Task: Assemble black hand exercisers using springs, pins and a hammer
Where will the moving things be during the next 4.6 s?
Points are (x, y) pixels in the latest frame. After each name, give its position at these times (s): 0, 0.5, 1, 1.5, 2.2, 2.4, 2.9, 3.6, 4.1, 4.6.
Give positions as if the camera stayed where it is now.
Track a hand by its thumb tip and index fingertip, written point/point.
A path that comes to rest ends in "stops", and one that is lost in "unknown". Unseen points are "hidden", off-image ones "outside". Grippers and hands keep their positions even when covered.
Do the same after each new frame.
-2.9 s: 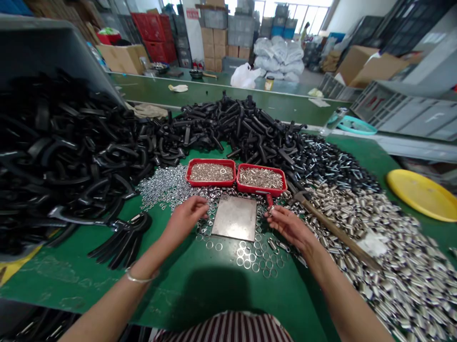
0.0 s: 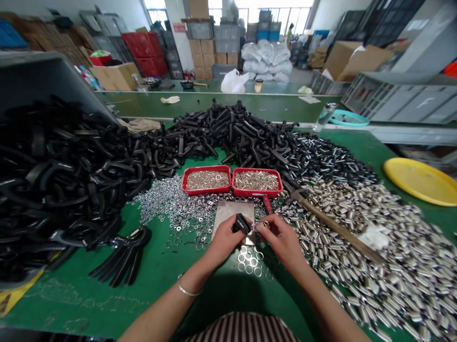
black exerciser handle with adjuster slot: (241, 226) (235, 223) (233, 215) (234, 222) (236, 213) (236, 225) (220, 214) (237, 212) (238, 215) (230, 214)
silver coil spring: (260, 226) (253, 222) (249, 212) (250, 216) (247, 205) (246, 208) (216, 192) (231, 202) (231, 199) (221, 192)
left hand: (250, 229)/(250, 224) (248, 220)/(248, 217) (242, 212)/(242, 209) (240, 221)/(245, 219) (240, 214)/(238, 202) (245, 225)/(247, 211) (224, 195)/(227, 198) (237, 202)/(238, 205) (238, 201)/(239, 204) (232, 194)/(233, 199)
right hand: (258, 226)/(260, 228) (258, 218)/(258, 221) (252, 208)/(255, 214) (251, 211)/(252, 215) (252, 204)/(254, 204) (249, 207)/(251, 208) (259, 233)/(259, 235) (244, 207)/(242, 211) (243, 215)/(240, 211) (302, 180)/(303, 180)

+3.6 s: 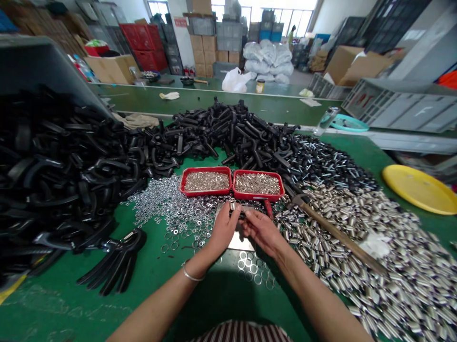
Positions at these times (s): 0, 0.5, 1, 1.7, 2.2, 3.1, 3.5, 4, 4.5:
black exerciser handle with adjuster slot: (239, 218) (240, 221) (230, 219) (237, 227) (238, 229) (235, 232) (234, 233) (237, 227) (239, 235)
silver coil spring: (233, 206) (232, 204) (222, 196) (231, 203) (234, 205) (228, 214) (230, 211) (230, 207) (235, 210)
adjusting screw with black knob: hidden hidden (306, 184) (255, 218) (250, 225) (240, 226) (237, 224) (238, 223) hidden
left hand: (239, 207)/(240, 210) (241, 206)/(241, 209) (234, 198)/(234, 203) (241, 205)/(243, 211) (242, 210)/(242, 215) (235, 215)/(234, 219) (237, 212)/(235, 216) (235, 207)/(237, 211) (239, 209)/(239, 209)
right hand: (246, 212)/(244, 217) (245, 221)/(242, 217) (305, 185)/(305, 185) (262, 226)/(260, 218) (252, 233)/(248, 227) (241, 225)/(237, 244) (239, 222)/(238, 246) (239, 224)/(243, 231) (245, 217)/(239, 229)

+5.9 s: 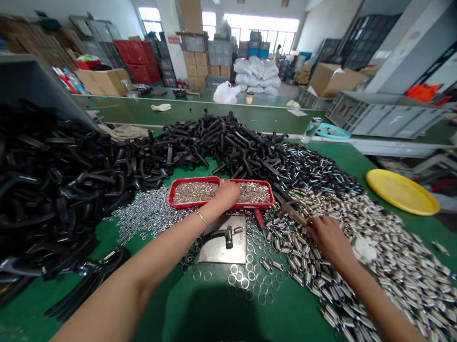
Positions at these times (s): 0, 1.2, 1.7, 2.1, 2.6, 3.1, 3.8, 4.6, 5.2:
wooden-handled claw hammer: (314, 231) (287, 258) (278, 256) (265, 251) (256, 233) (231, 275) (231, 275) hidden hidden
black exerciser handle with adjuster slot: (226, 236) (227, 235) (229, 239) (228, 236) (225, 233) (246, 235) (240, 274) (238, 262) (235, 267)
black hooked exerciser handle: hidden hidden hidden hidden hidden hidden hidden (214, 259) (222, 245)
silver coil spring: (239, 230) (239, 230) (239, 230) (237, 225) (236, 217) (238, 231) (240, 249) (237, 226) hidden
left hand: (235, 192)/(235, 194) (225, 221)/(224, 221) (233, 227)/(228, 227) (231, 249)/(226, 215) (230, 241)/(216, 214) (248, 239)/(242, 206) (220, 164)/(222, 163) (220, 234)/(229, 240) (225, 245)/(226, 242)
right hand: (308, 227)/(309, 224) (282, 244)/(282, 237) (273, 251)/(268, 241) (262, 253)/(251, 231) (257, 229)/(250, 223) (257, 225)/(253, 219) (234, 249)/(235, 257) (234, 232)/(240, 241) (232, 241)/(236, 249)

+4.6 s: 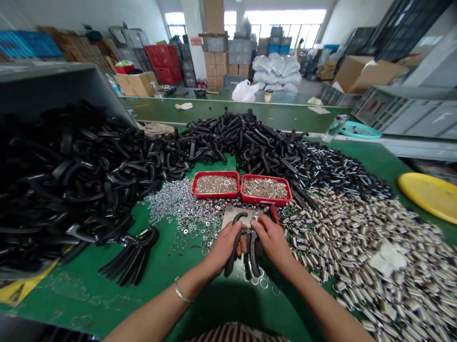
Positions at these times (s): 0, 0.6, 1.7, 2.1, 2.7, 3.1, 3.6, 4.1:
wooden-handled claw hammer: hidden hidden (306, 250) (330, 249) (328, 247) stops
black exerciser handle with adjuster slot: (254, 252) (252, 255) (243, 244) (243, 244) (243, 244) (243, 245) (243, 245) (250, 235)
black hooked exerciser handle: (234, 244) (241, 233) (234, 233) (235, 231) (235, 231) (240, 225) (246, 221) (244, 219)
left hand: (240, 222)/(247, 230) (245, 232)/(244, 231) (244, 220)/(238, 218) (251, 188)/(252, 190) (237, 208)/(236, 207) (244, 224)/(241, 227) (247, 227)/(244, 229) (248, 239)/(247, 229)
right hand: (253, 222)/(258, 231) (251, 229)/(255, 237) (295, 232)/(292, 218) (299, 201)/(297, 202) (257, 186)/(258, 187) (259, 204)/(260, 207) (255, 214)/(256, 218) (259, 219)/(259, 218)

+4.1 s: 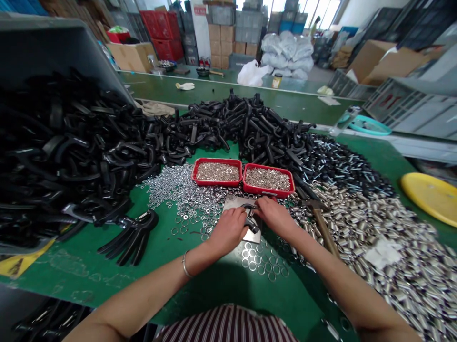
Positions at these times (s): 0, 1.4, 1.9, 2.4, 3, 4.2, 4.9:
wooden-handled claw hammer: (327, 238) (338, 233) (333, 238) stops
red-handled awl: (277, 208) (277, 208) (279, 200) (277, 199) (251, 182) (299, 210) (299, 210)
black exerciser handle with adjuster slot: (251, 224) (238, 227) (238, 215) (238, 218) (237, 224) (238, 227) (237, 228)
black hooked exerciser handle: (246, 208) (253, 224) stops
adjusting screw with black knob: (255, 229) (230, 214) hidden hidden (231, 213) stops
left hand: (249, 228)/(248, 218) (238, 214)/(237, 197) (242, 222)/(240, 208) (245, 213)/(240, 208) (207, 169)/(207, 171) (245, 212)/(243, 214) (241, 220)/(247, 214)
right hand: (261, 209)/(262, 208) (318, 216)/(317, 207) (276, 204)/(280, 206) (270, 197)/(271, 198) (250, 179)/(250, 183) (262, 213)/(264, 214) (250, 215)/(247, 217)

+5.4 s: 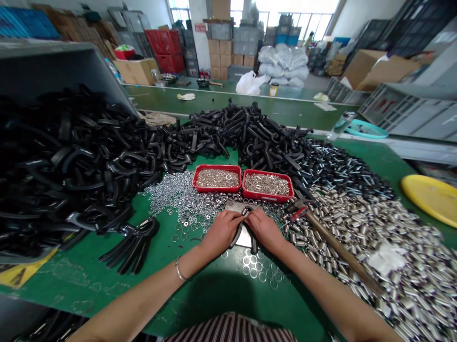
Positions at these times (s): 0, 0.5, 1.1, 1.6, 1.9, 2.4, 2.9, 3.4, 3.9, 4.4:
wooden-handled claw hammer: (336, 245) (326, 237) (329, 232) (279, 237) (282, 242) (288, 247) (287, 247) (297, 244) (288, 214) (279, 217)
left hand: (239, 225)/(246, 219) (209, 181)/(210, 182) (213, 174)/(214, 174) (230, 197)/(233, 197) (236, 206)/(241, 206) (246, 204)/(247, 207) (246, 207)/(245, 209) (245, 211)/(244, 205) (243, 223)/(239, 218) (244, 222)/(240, 218)
right hand: (246, 221)/(244, 222) (320, 234)/(320, 228) (322, 236)/(323, 236) (280, 242)/(283, 246) (279, 245)/(285, 258) (282, 249)/(280, 256) (281, 248)/(281, 257) (292, 243)/(292, 248) (289, 219)/(287, 224) (275, 221)/(278, 227)

